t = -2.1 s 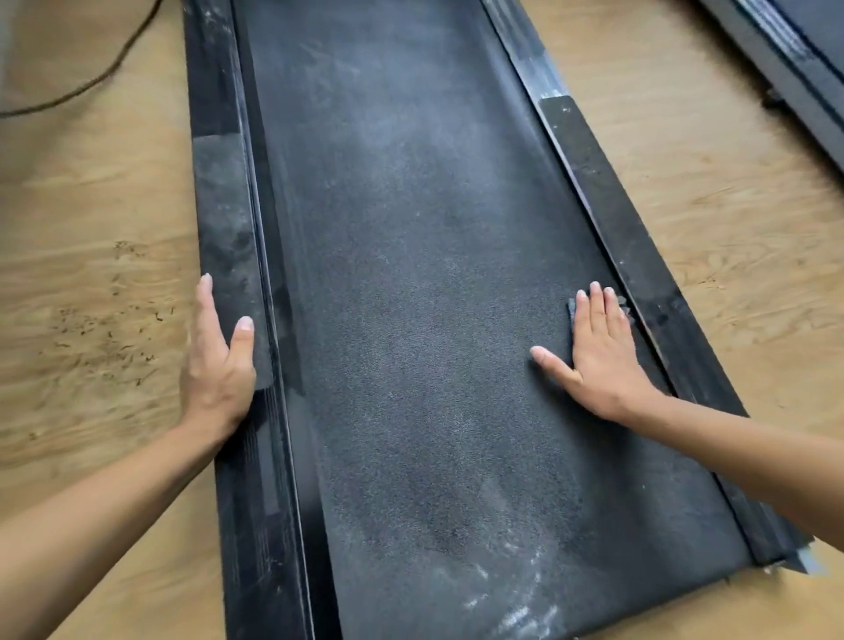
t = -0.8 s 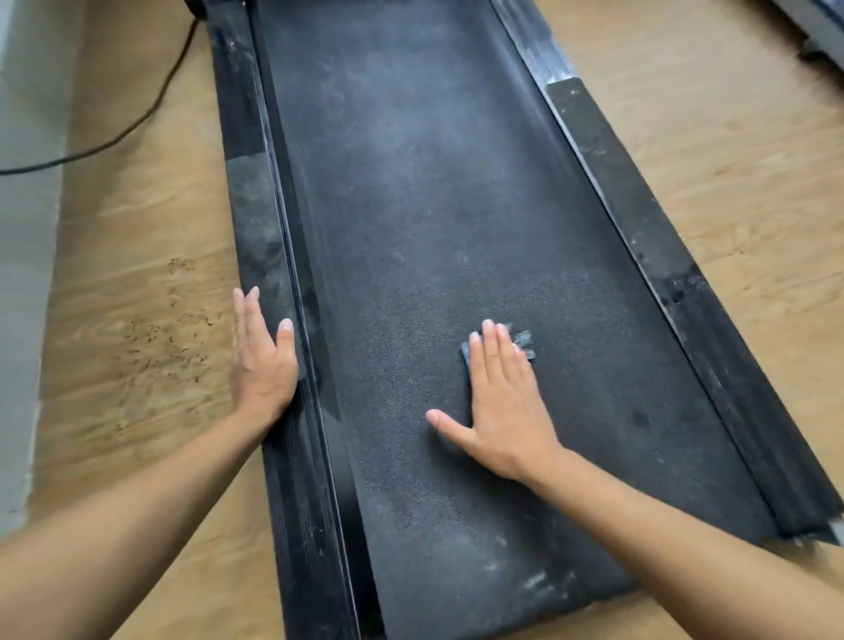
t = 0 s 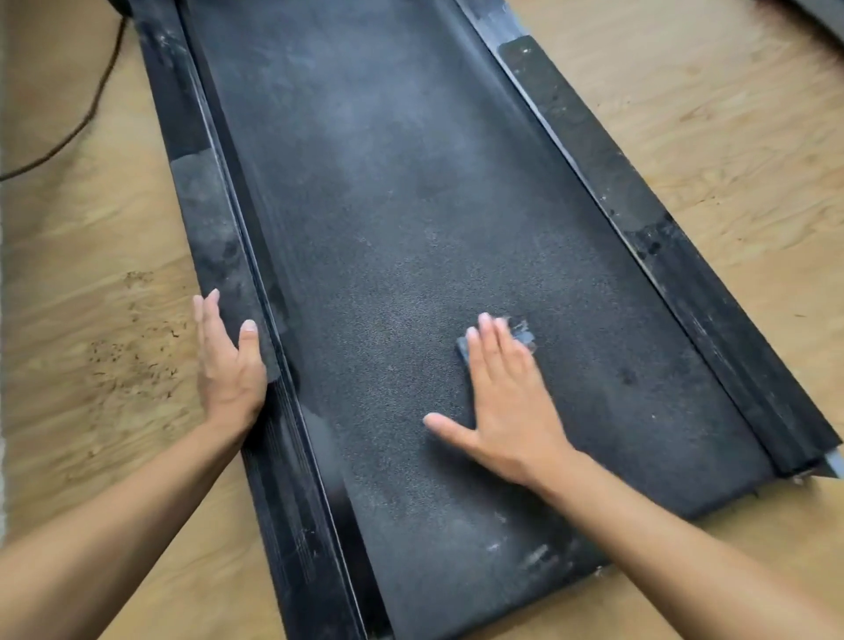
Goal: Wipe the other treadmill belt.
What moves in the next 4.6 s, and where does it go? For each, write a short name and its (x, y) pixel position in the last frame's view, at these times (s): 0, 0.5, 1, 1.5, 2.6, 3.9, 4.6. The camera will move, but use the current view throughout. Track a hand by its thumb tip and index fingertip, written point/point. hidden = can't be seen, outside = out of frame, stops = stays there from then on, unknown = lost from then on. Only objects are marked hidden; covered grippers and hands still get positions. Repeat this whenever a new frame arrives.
small blue rag: (496, 343) (553, 352) (367, 445) (401, 573) (397, 562) (464, 510) (554, 542)
left hand: (244, 324)/(212, 295) (244, 322)/(214, 295) (243, 320)/(211, 295) (246, 320)/(213, 294) (302, 327)/(224, 293) (300, 324)/(222, 293) (291, 322)/(225, 295)
right hand: (430, 412)/(475, 330) (507, 407)/(542, 332) (330, 556)/(349, 443) (414, 620)/(378, 574) (413, 585)/(397, 516) (465, 574)/(472, 540) (484, 616)/(488, 530)

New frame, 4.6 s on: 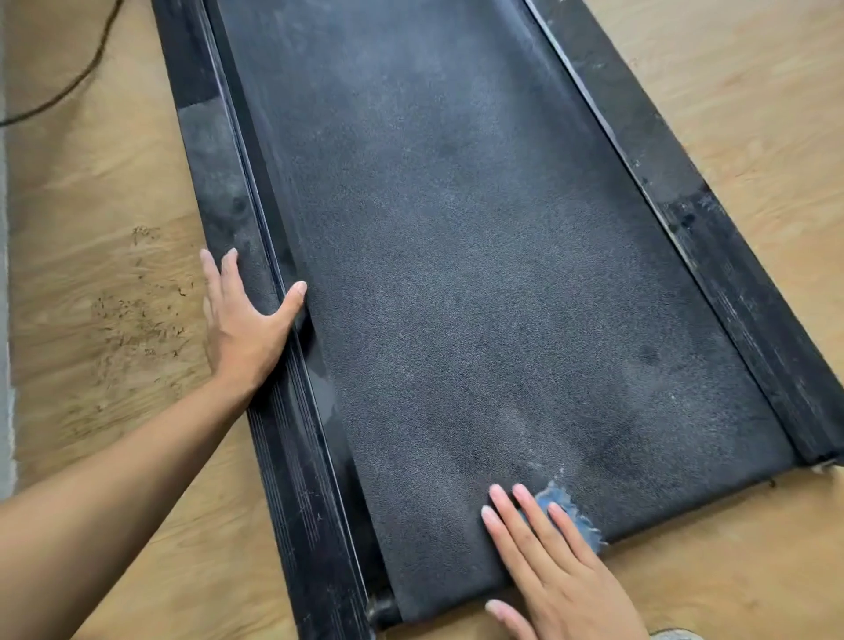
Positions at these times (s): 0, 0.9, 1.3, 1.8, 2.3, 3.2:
small blue rag: (562, 517) (538, 465) (461, 417) (452, 419) (596, 484) (673, 327)
right hand: (487, 584)/(495, 502) (545, 505)/(508, 462) (470, 463)/(438, 411) (456, 468)/(420, 417) (584, 519)/(559, 469) (608, 381)/(644, 305)

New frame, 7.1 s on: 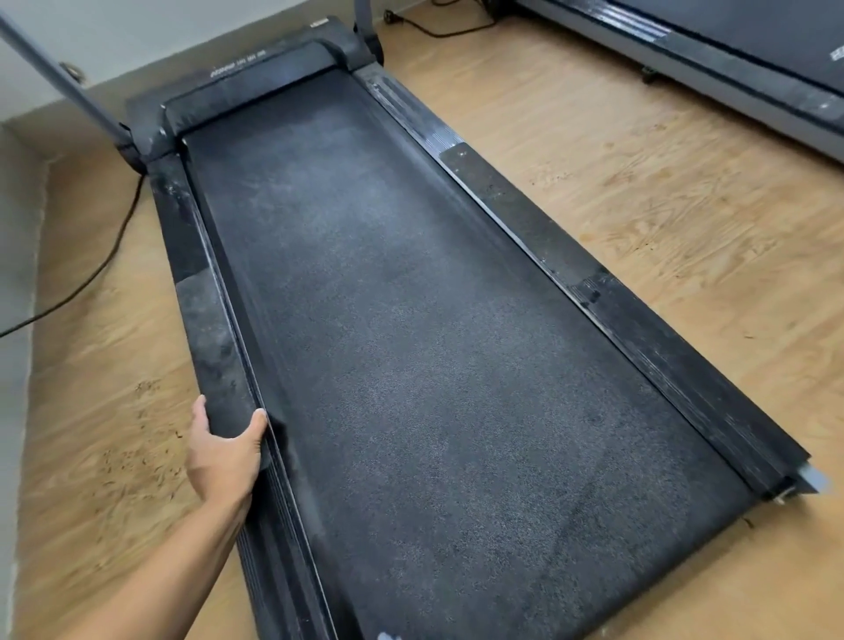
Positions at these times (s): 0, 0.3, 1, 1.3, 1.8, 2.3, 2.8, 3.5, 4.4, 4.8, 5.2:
small blue rag: (388, 636) (502, 479) outside outside (219, 166) (154, 116) (189, 167) (257, 328) (298, 430) (239, 334) (328, 530)
left hand: (261, 407)/(199, 396) (262, 407)/(205, 390) (406, 6)/outside (136, 1)/outside (191, 219)/(165, 195) (213, 227)/(200, 220) (203, 227)/(198, 215) (168, 273)/(169, 259) (203, 350)/(193, 318) (201, 356)/(193, 323) (197, 355)/(198, 328)
right hand: outside/(443, 635) (518, 487)/(495, 484) outside outside (210, 139)/(217, 150) (167, 117)/(157, 116) (200, 176)/(192, 159) (271, 326)/(266, 324) (304, 467)/(307, 422) (244, 364)/(246, 323) (349, 606)/(336, 521)

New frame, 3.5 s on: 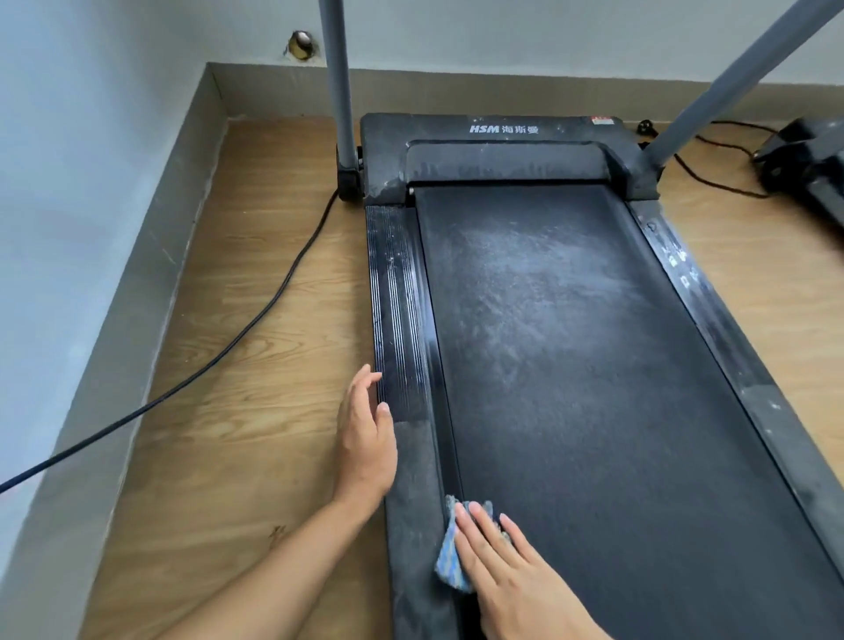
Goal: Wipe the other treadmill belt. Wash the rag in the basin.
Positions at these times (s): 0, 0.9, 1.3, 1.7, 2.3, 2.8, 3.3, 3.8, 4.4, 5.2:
small blue rag: (462, 542) outside (465, 584) outside outside outside outside hidden hidden hidden
left hand: (377, 409)/(377, 378) (409, 585)/(400, 511) (407, 598)/(399, 520) (413, 613)/(406, 537) outside/(488, 593) outside/(537, 609) (571, 633)/(577, 539) unknown
right hand: (496, 570)/(467, 531) outside outside/(467, 553) outside outside outside outside unknown

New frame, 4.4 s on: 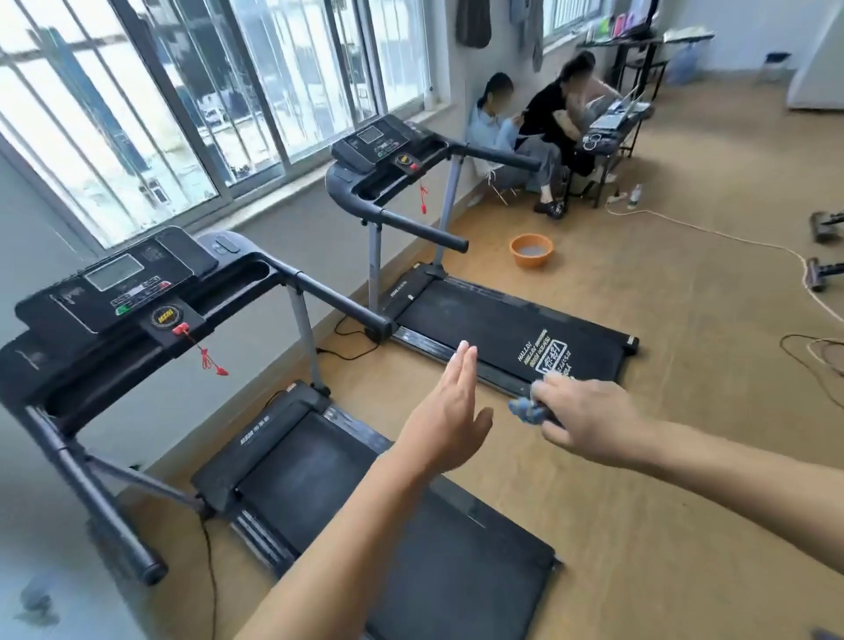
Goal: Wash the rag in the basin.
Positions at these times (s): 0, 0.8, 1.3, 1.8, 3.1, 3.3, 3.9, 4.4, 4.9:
small blue rag: (533, 409) (767, 358) (775, 271) (742, 186) (571, 134) (554, 148) (530, 233) (531, 244) (531, 250)
left hand: (486, 402)/(470, 341) (690, 388)/(668, 350) (712, 306)/(694, 290) (715, 205)/(705, 196) (580, 151)/(563, 154) (564, 162)/(552, 167) (533, 237)/(528, 237) (530, 242)/(529, 245) (527, 249)/(530, 251)
right hand: (547, 429)/(552, 414) (803, 358)/(803, 362) (801, 269)/(790, 272) (758, 182)/(752, 185) (572, 131)/(573, 133) (554, 146)/(554, 148) (531, 233)/(530, 233) (527, 246)/(530, 243) (529, 250)/(529, 248)

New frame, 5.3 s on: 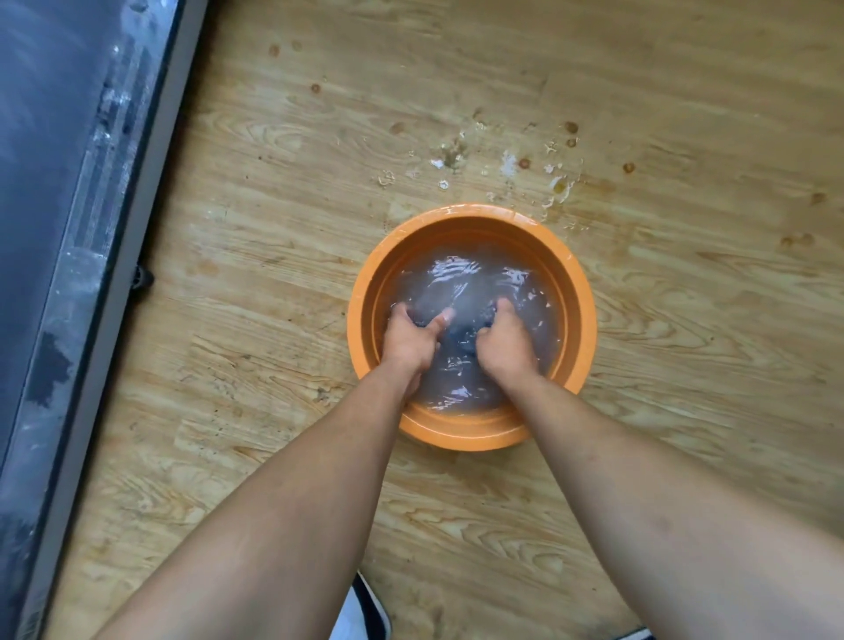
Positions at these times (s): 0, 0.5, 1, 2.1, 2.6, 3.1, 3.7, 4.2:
small blue rag: (464, 333) (445, 339) (463, 341) (461, 329) (464, 303) (475, 314) (445, 321) (477, 317)
left hand: (450, 310)/(431, 309) (427, 309)/(434, 325) (447, 296)/(440, 304) (458, 299)/(464, 317) (461, 307)/(476, 317) (439, 306)/(434, 331) (440, 320)/(451, 321) (446, 277)/(436, 324)
right hand: (491, 335)/(483, 319) (453, 330)/(458, 351) (461, 311)/(460, 302) (464, 299)/(461, 311) (449, 298)/(456, 309) (493, 285)/(500, 291) (448, 299)/(441, 301) (486, 288)/(494, 296)

